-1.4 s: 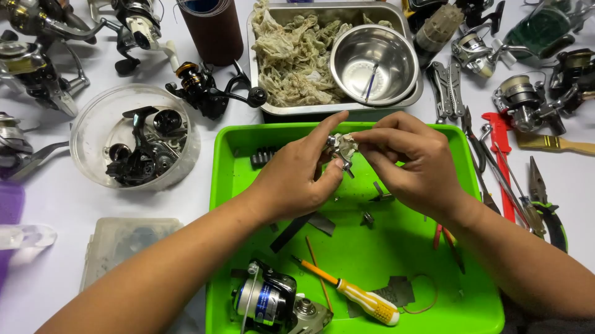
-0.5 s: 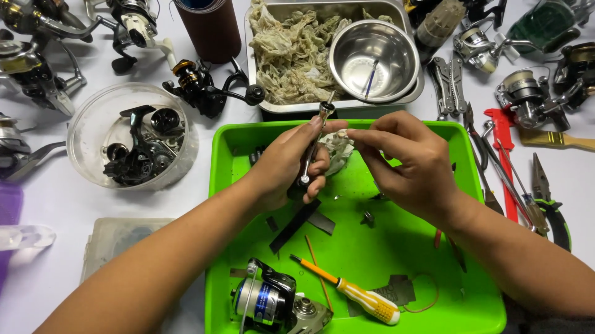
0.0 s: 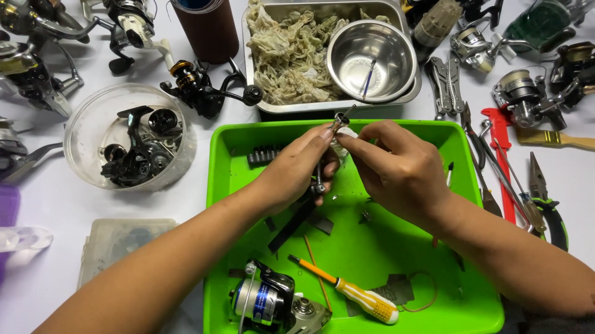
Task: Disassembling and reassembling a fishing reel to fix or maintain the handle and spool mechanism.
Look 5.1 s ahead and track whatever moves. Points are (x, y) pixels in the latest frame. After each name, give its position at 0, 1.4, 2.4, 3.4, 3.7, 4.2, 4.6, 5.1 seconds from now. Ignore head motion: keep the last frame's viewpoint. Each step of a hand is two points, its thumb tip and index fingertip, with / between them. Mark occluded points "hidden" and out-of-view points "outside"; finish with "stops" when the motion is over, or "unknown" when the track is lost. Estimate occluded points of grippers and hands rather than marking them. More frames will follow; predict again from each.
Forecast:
left hand: (330, 133)/(348, 125) (333, 140)/(346, 111) (333, 142)/(345, 110) (332, 141)/(350, 117) (324, 136)/(339, 126) stops
right hand: (358, 140)/(343, 140) (366, 131)/(349, 131) (371, 130)/(354, 130) (366, 128)/(351, 131) (366, 131)/(351, 134) (364, 132)/(350, 132) (365, 131)/(348, 133) (358, 131)/(351, 132)

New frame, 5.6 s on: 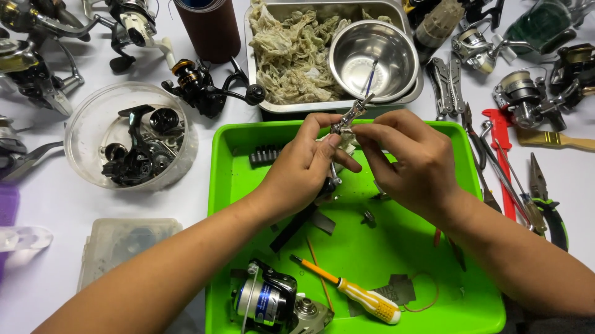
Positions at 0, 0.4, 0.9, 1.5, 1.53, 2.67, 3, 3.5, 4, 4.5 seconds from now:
chrome reel handle with black knob: (335, 135) (339, 136) (339, 134) (338, 134) (338, 134) (336, 133) (325, 133) (326, 132) (316, 127) (329, 131)
crumpled white tissue: (348, 141) (350, 143) (348, 142) (349, 142) (349, 142) (348, 139) (344, 141) (346, 139) (376, 107) (318, 0)
left hand: (333, 139)/(342, 121) (342, 143)/(347, 121) (342, 145)/(347, 118) (333, 142)/(346, 123) (333, 143)/(346, 123) (330, 138)/(344, 117) (319, 130)/(333, 115) (317, 130)/(334, 116) (314, 123)/(325, 119) (326, 133)/(336, 131)
right hand: (363, 131)/(354, 130) (369, 132)/(356, 136) (361, 132)/(355, 133) (369, 131)/(359, 135) (369, 131)/(358, 135) (365, 129)/(359, 131) (368, 124)/(362, 127) (366, 127)/(360, 125) (417, 77)/(417, 67) outside

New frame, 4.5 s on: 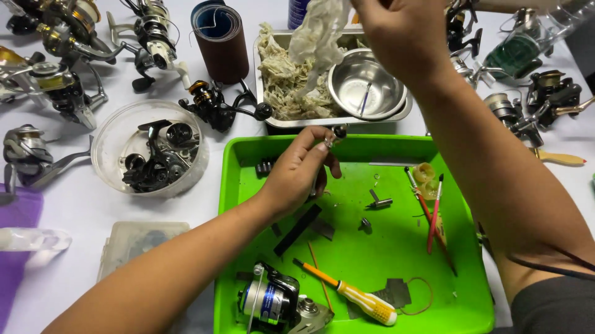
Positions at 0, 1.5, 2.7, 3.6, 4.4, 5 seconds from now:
chrome reel handle with black knob: (328, 144) (347, 167) stops
crumpled white tissue: (318, 35) (317, 63) stops
thin wooden skewer: hidden (402, 122) (414, 153) (409, 160) (408, 162) (415, 162)
left hand: (325, 146)/(334, 144) (343, 169)/(351, 148) (342, 166)/(358, 153) stops
right hand: outside/(394, 25) (397, 120)/(366, 130) (393, 158)/(375, 141) (389, 166)/(368, 147) (388, 166)/(369, 147) (396, 167)/(374, 148)

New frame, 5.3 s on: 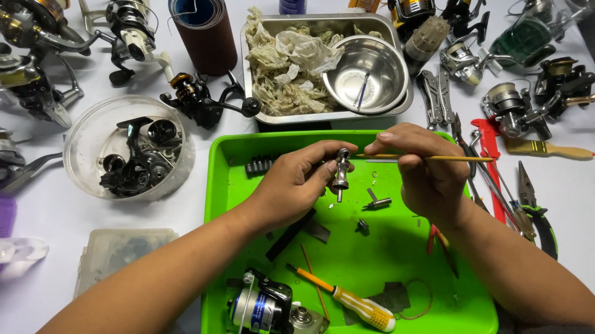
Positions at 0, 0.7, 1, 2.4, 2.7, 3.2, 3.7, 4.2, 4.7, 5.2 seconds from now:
thin wooden skewer: (424, 158) (425, 138) (416, 144) (402, 163) (390, 168) (395, 158) (425, 139) (371, 166) (382, 150) (384, 138)
left hand: (337, 165)/(354, 150) (332, 157)/(351, 142) (332, 160)/(348, 148) (335, 165)/(349, 156) (337, 168)/(350, 156) (338, 170)/(349, 158) (333, 163)/(345, 153) (325, 157)/(341, 152) (332, 172)/(352, 168) (333, 173)/(354, 162)
right hand: (405, 163)/(382, 141) (399, 139)/(393, 125) (386, 144)/(376, 134) (372, 159)/(366, 154) (365, 162)/(357, 155) (367, 158)/(362, 153) (400, 142)/(386, 141) (348, 168)/(340, 149) (354, 161)/(350, 142) (358, 154)/(354, 136)

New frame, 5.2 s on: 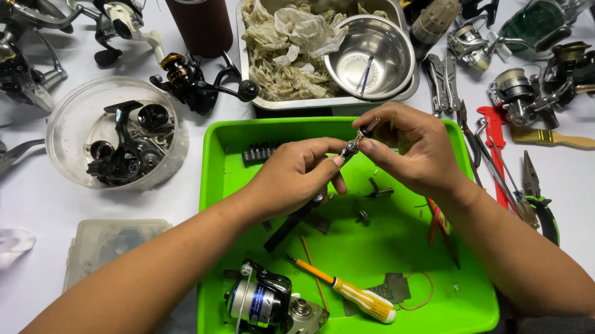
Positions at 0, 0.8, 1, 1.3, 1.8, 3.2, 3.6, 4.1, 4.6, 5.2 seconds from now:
chrome reel handle with black knob: (351, 148) (351, 142) (348, 144) (345, 140) (342, 133) (348, 143) stops
thin wooden skewer: (391, 124) (395, 122) (413, 119) (440, 107) (439, 122) (423, 128) stops
left hand: (336, 161)/(358, 150) (342, 161)/(354, 142) (335, 160)/(352, 149) (331, 154)/(349, 145) (338, 141)/(352, 150) (341, 148)/(349, 158) (342, 148)/(352, 155) stops
right hand: (363, 141)/(359, 122) (367, 141)/(365, 121) (387, 112)/(366, 104) (445, 92)/(394, 116) (398, 125)/(387, 114) (380, 140)/(381, 135) stops

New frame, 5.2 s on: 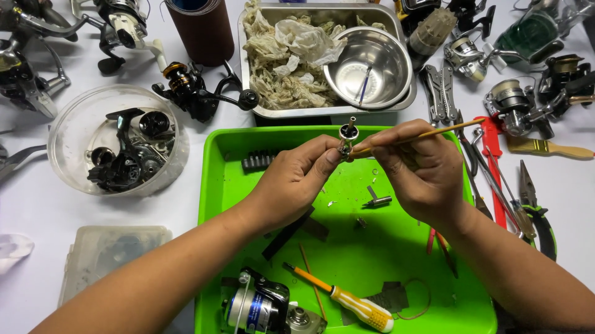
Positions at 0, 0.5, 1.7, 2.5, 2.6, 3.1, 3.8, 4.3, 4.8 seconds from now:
thin wooden skewer: (416, 137) (415, 142) (405, 146) (406, 142) (410, 138) (408, 142) (413, 139) (415, 145) (408, 151)

